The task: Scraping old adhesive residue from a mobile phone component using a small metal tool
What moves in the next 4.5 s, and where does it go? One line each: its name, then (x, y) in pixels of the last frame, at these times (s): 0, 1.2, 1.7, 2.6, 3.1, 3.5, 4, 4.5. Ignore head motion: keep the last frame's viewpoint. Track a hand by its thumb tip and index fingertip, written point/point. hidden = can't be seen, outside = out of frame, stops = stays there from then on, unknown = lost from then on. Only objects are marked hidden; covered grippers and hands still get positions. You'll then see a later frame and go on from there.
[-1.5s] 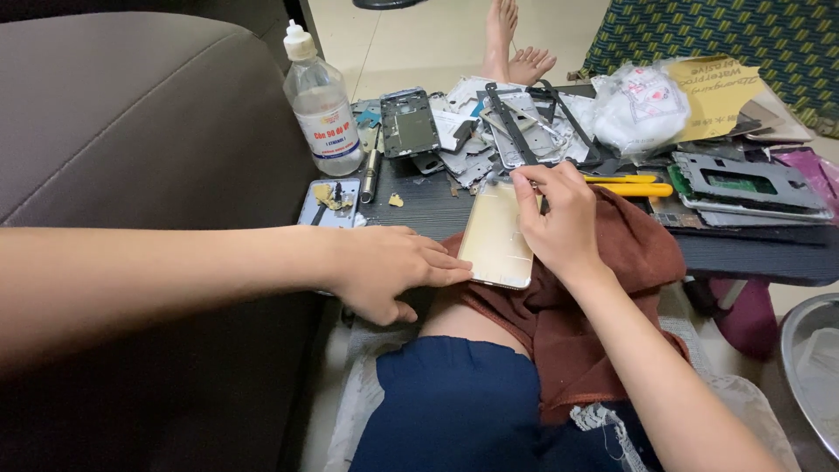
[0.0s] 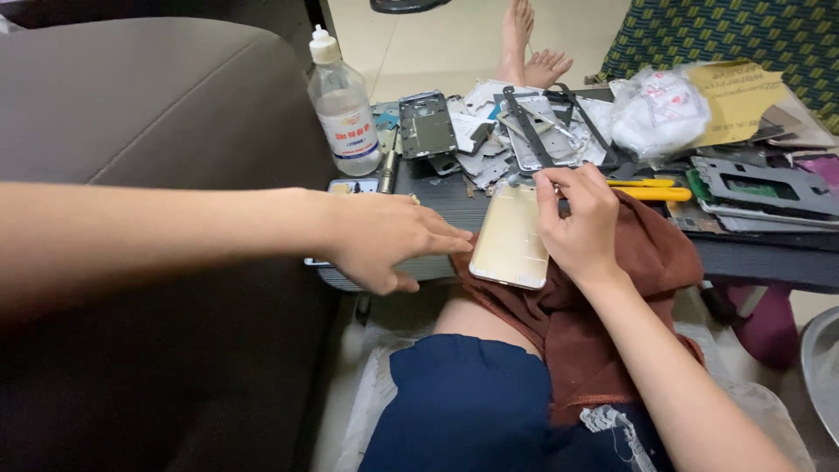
left hand: (414, 287)/(471, 244) (403, 303)/(454, 267) (417, 301)/(460, 264) (435, 318)/(508, 268) stops
right hand: (542, 176)/(538, 177) (541, 176)/(538, 178) (542, 177)/(538, 179) (528, 182)/(525, 181) (536, 180)/(533, 182) (527, 178)/(523, 181) (541, 175)/(536, 179) (524, 178)/(523, 180)

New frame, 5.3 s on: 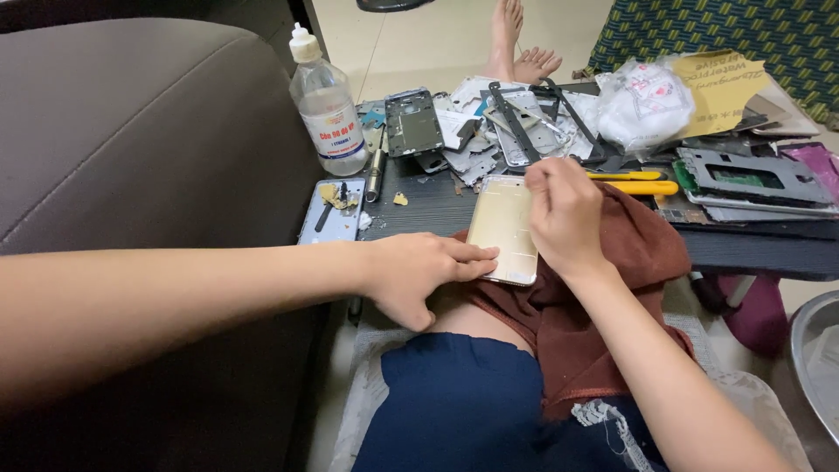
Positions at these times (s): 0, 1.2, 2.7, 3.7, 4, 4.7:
right hand: (531, 167)/(531, 182) (521, 170)/(521, 180) (525, 169)/(520, 182) (532, 169)/(524, 185) (531, 167)/(518, 183) (527, 170)/(509, 187)

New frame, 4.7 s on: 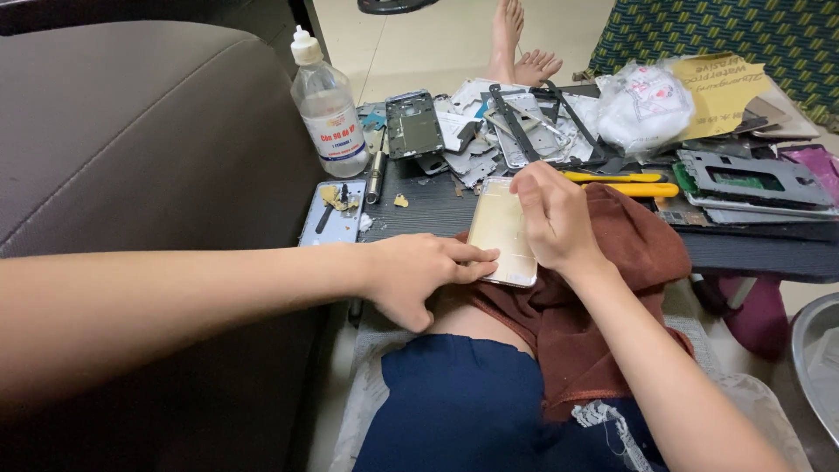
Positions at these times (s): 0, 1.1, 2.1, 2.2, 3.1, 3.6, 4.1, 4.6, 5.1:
small gray metal screwdriver: hidden hidden hidden hidden hidden hidden hidden (534, 195) (558, 166)
left hand: (420, 310)/(491, 269) (419, 310)/(491, 269) (393, 330)/(469, 286) (405, 321)/(478, 276) (369, 342)/(451, 271) (421, 304)/(498, 249) (424, 312)/(500, 267) (480, 229)/(452, 223) (493, 214)/(476, 211)
right hand: (527, 172)/(509, 189) (518, 177)/(511, 197) (517, 178)/(517, 202) (518, 178)/(519, 202) (513, 182)/(516, 203) (519, 181)/(515, 204) (529, 168)/(513, 182) (553, 142)/(526, 163) (555, 168)/(600, 94)

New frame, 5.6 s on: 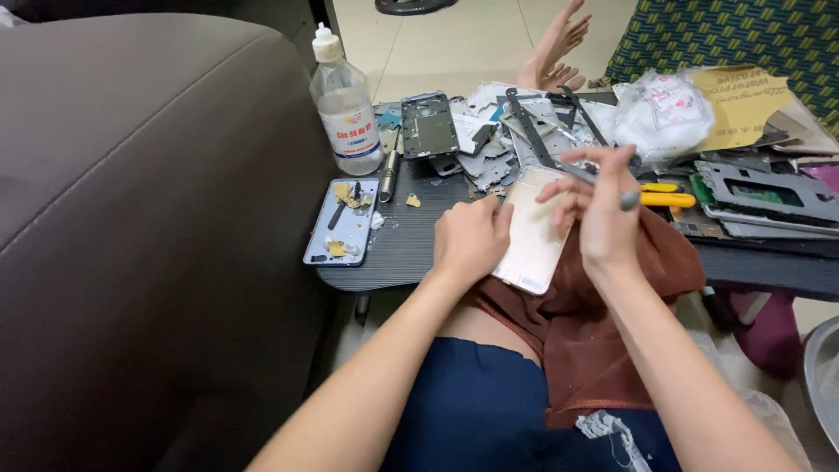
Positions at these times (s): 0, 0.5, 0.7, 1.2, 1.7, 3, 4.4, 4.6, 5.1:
gold phone back cover: (532, 231) (519, 243) stops
small gray metal screwdriver: (590, 180) (533, 189) (530, 187) (544, 185) (558, 185) (551, 189) (553, 183) stops
right hand: (635, 147)/(565, 155) (530, 156)/(510, 183) (523, 161)/(506, 184) (545, 156)/(521, 177) (561, 158)/(532, 177) (536, 167)/(526, 178) (555, 158)/(537, 181) (550, 156)/(532, 182) (549, 152)/(531, 177)

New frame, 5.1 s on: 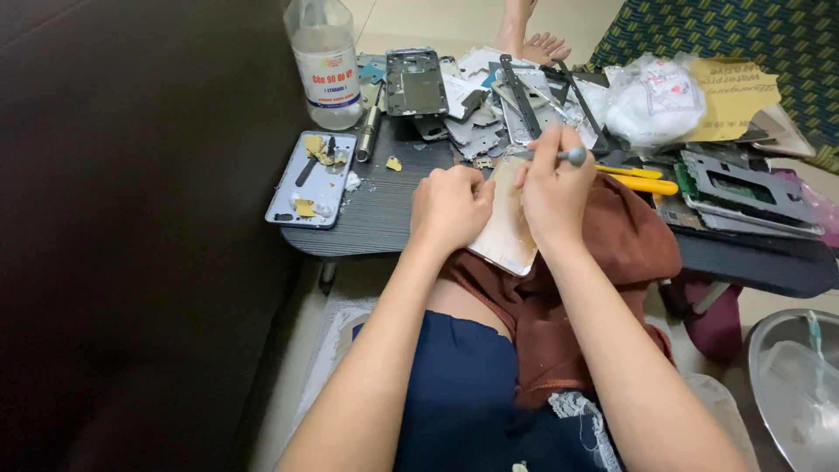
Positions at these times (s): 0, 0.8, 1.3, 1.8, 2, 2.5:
small gray metal screwdriver: (548, 156) (560, 157) (540, 152) (549, 180) (524, 190) (529, 192)
right hand: (552, 123)/(528, 149) (564, 127)/(533, 148) (541, 128)/(529, 144) (541, 171)/(548, 159) (517, 185)/(524, 182) (518, 185)/(529, 182)

